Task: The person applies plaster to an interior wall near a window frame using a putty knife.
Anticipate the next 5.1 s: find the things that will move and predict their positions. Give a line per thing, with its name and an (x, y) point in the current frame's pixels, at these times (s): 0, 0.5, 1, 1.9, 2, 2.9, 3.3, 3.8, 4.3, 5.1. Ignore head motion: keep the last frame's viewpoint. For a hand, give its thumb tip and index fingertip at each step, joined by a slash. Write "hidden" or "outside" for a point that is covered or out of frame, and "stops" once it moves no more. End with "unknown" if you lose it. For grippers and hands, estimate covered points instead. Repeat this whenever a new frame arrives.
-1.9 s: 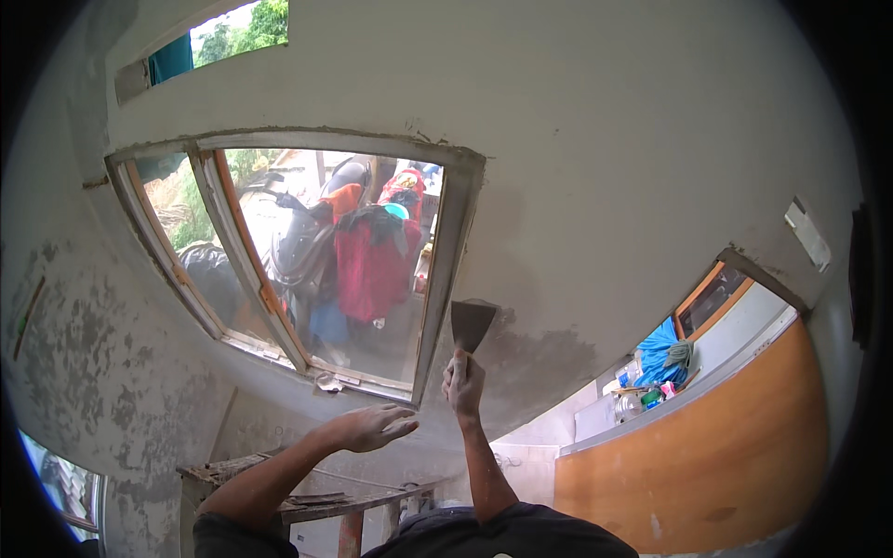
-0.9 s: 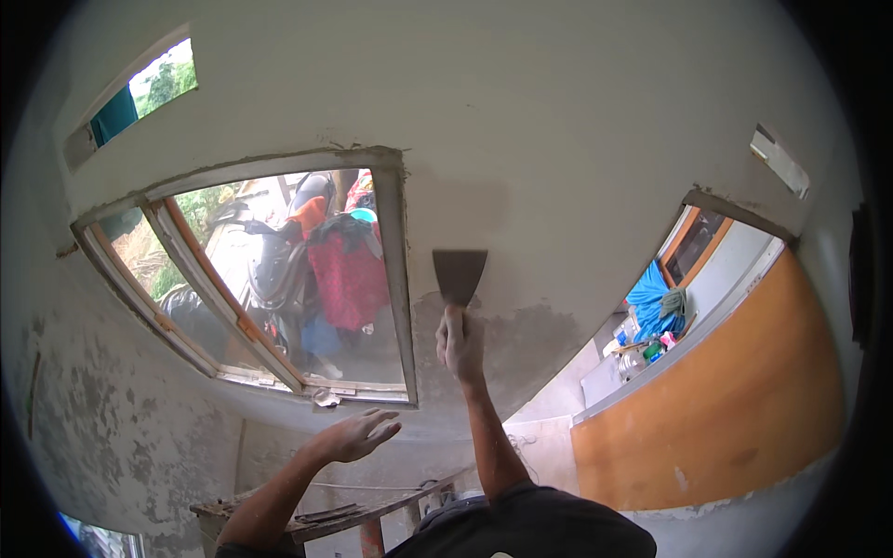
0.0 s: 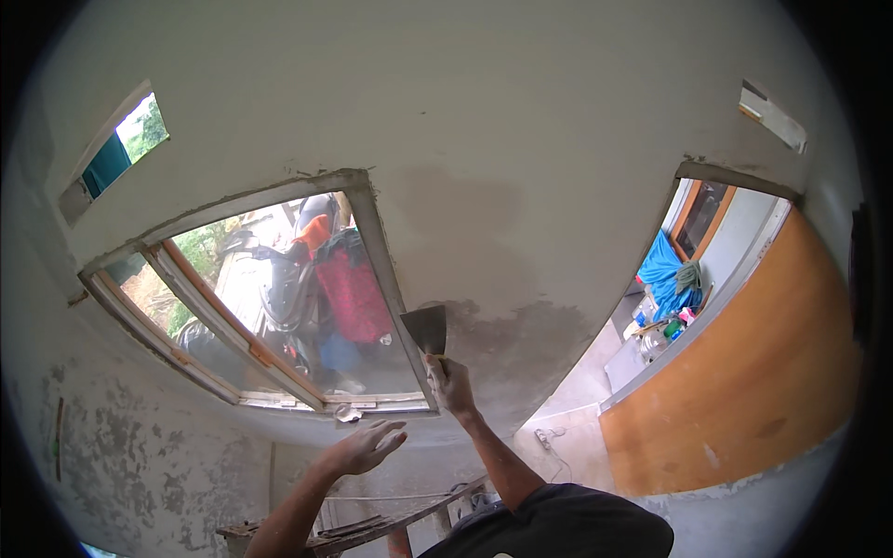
wide metal putty knife: (430, 342) (427, 342) (451, 356) (460, 355) (459, 351) (461, 322) (461, 313) (465, 349) (472, 359) (479, 358)
left hand: (403, 438)/(402, 425) (403, 440)/(401, 428) (403, 444)/(401, 433) (403, 450)/(403, 439) (402, 449)/(403, 438) (394, 443)/(394, 432) (395, 442)/(395, 432) (397, 442)/(397, 433) (403, 443)/(403, 432) (409, 430)/(406, 391)
right hand: (427, 358)/(430, 376) (426, 355)/(427, 374) (452, 365)/(450, 386) (468, 359)/(461, 392) (468, 355)/(461, 390) (468, 331)/(462, 364) (469, 323)/(462, 359) (471, 348)/(466, 382) (476, 353)/(472, 386) (483, 352)/(480, 382)

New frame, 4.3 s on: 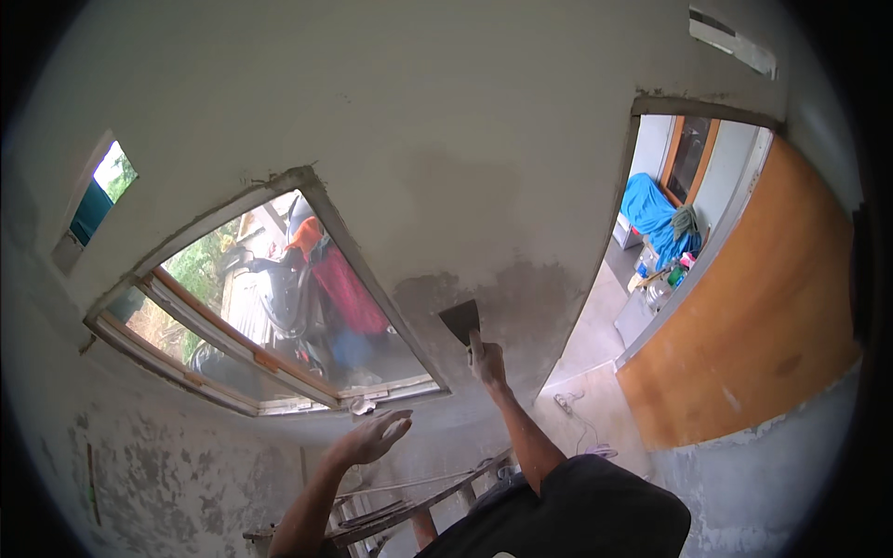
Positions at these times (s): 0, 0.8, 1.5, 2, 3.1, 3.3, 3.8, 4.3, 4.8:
wide metal putty knife: (466, 332) (474, 329) (455, 285) (468, 323) (444, 295) (458, 324) (456, 313) (456, 274) (453, 284)
left hand: (407, 425)/(408, 414) (408, 410)/(401, 372) stops
right hand: (469, 325)/(471, 358) (477, 323)/(479, 353) (460, 287)/(461, 321) (475, 319)/(479, 348) (452, 297)/(458, 333) (461, 319)/(466, 350) (461, 310)/(465, 342) (463, 278)/(462, 316) (460, 283)/(460, 320)

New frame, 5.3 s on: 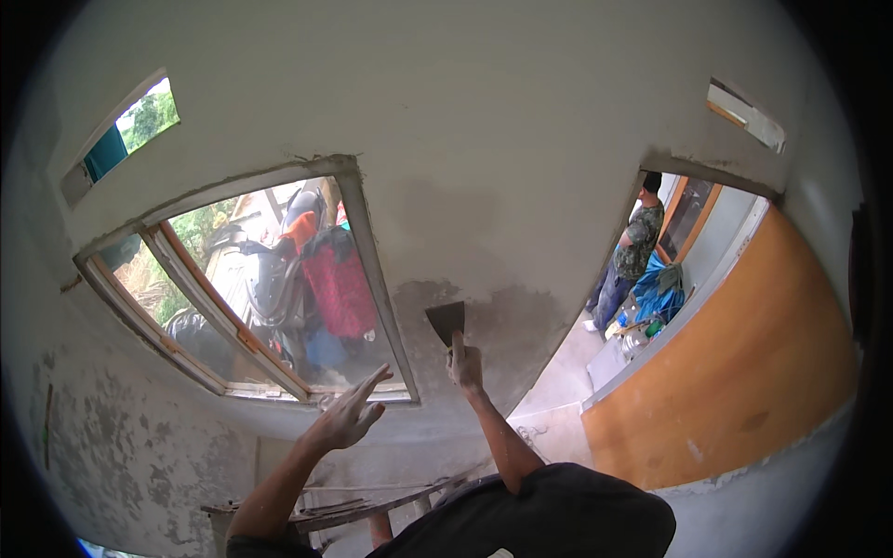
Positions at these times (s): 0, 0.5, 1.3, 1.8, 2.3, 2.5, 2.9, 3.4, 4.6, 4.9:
left hand: (385, 408)/(383, 366) (390, 408)/(390, 380) (470, 367)/(467, 376) (456, 348)/(450, 355) (454, 337)/(445, 342) (452, 344)/(445, 351) (443, 353)/(440, 358) (453, 345)/(447, 352) (447, 336)/(445, 346) (447, 339)/(444, 345)
right hand: (457, 330)/(454, 363) (450, 338)/(440, 376) (490, 314)/(493, 323) (515, 230)/(518, 204) (521, 235)/(525, 209) (519, 235)/(519, 211) (519, 237)/(518, 213) (524, 237)/(524, 213) (523, 234)/(523, 209) (519, 234)/(517, 210)

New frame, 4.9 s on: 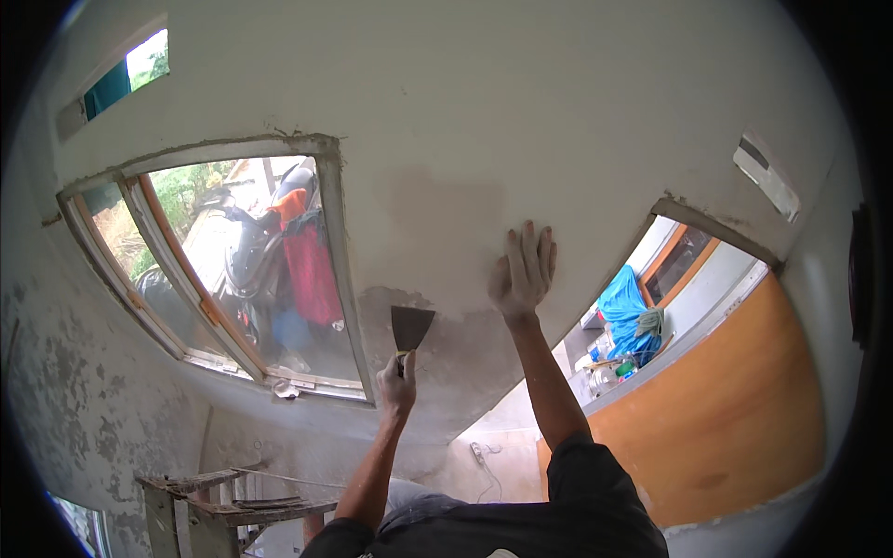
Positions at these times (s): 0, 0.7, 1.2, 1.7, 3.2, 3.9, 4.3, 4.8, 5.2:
wide metal putty knife: (407, 339) (406, 341) (401, 337) (398, 331) (402, 321) (408, 328) (405, 331) (409, 331) (414, 325)

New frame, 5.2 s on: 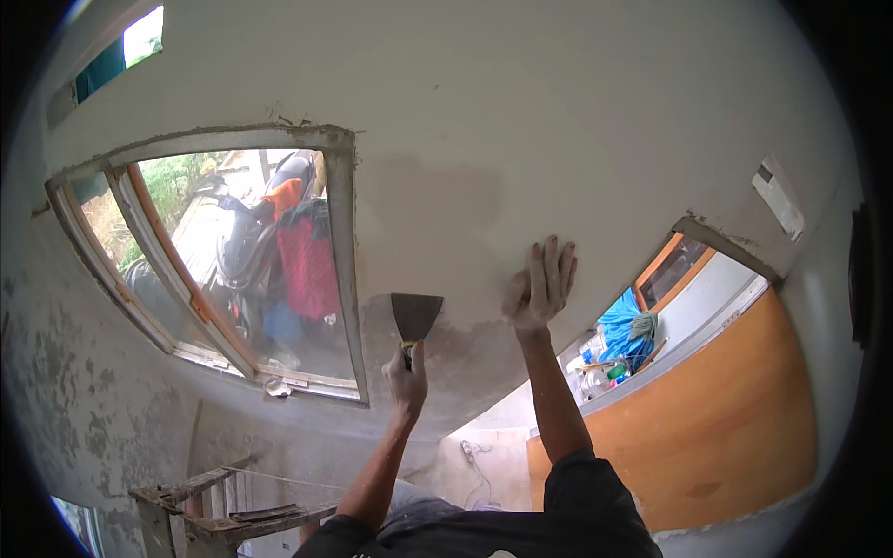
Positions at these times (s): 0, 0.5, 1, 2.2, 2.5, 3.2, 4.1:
wide metal putty knife: (413, 329) (408, 346) (418, 334) (411, 348) (408, 339) (409, 318) (412, 333)

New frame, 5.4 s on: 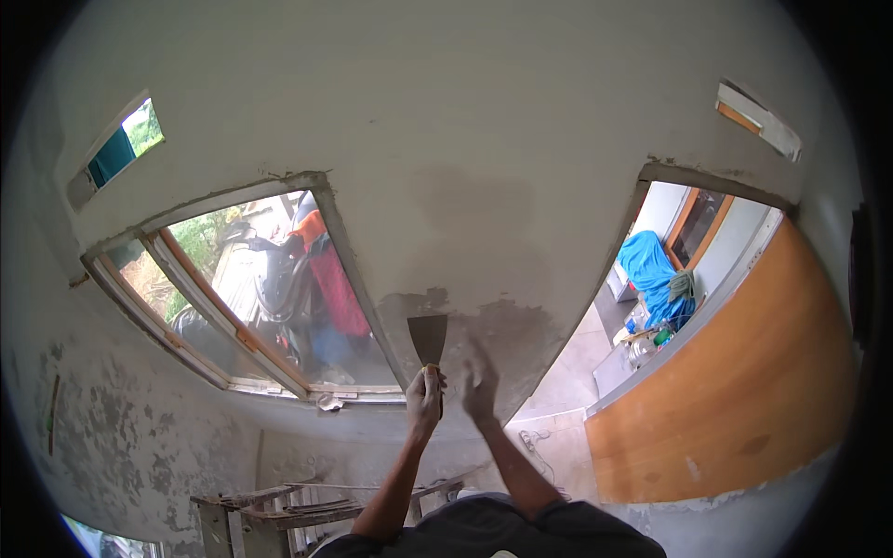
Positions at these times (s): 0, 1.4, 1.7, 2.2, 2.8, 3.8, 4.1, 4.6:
wide metal putty knife: (428, 352) (432, 319) (430, 332) (422, 308) (414, 315) (412, 323) (417, 322) (425, 324)
left hand: (430, 369)/(444, 378) (397, 305)/(394, 302) (366, 316)/(364, 313) (365, 315)/(364, 304) (349, 292)/(369, 286) (341, 288)/(372, 288) (344, 290)/(373, 289) (367, 305)/(372, 288)
right hand: (468, 362)/(471, 341) (433, 339)/(422, 347) (431, 342)/(421, 353) (425, 332)/(415, 346) (417, 333)/(408, 342) (413, 340)/(406, 346) (418, 334)/(411, 345) (425, 332)/(414, 347)

